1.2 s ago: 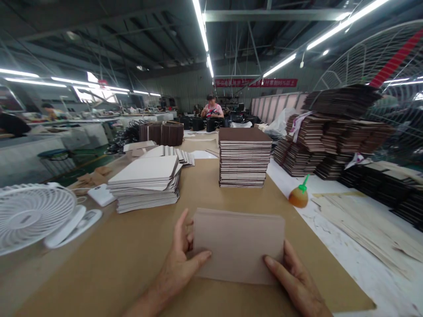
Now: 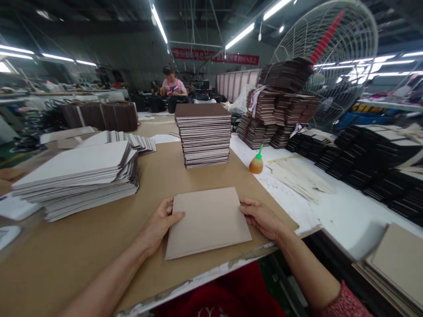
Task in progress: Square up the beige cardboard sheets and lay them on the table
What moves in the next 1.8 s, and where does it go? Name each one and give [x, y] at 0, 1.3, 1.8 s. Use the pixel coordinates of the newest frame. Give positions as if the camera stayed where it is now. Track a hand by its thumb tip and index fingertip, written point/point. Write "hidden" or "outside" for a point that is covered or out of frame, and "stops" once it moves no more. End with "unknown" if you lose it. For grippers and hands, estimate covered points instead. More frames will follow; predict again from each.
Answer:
stack of beige cardboard sheets: [207, 221] [216, 242] [218, 240]
left hand: [185, 211]/[180, 199] [184, 280]/[193, 239] [185, 279]/[196, 239]
right hand: [239, 209]/[231, 203] [272, 267]/[254, 245] [276, 259]/[259, 247]

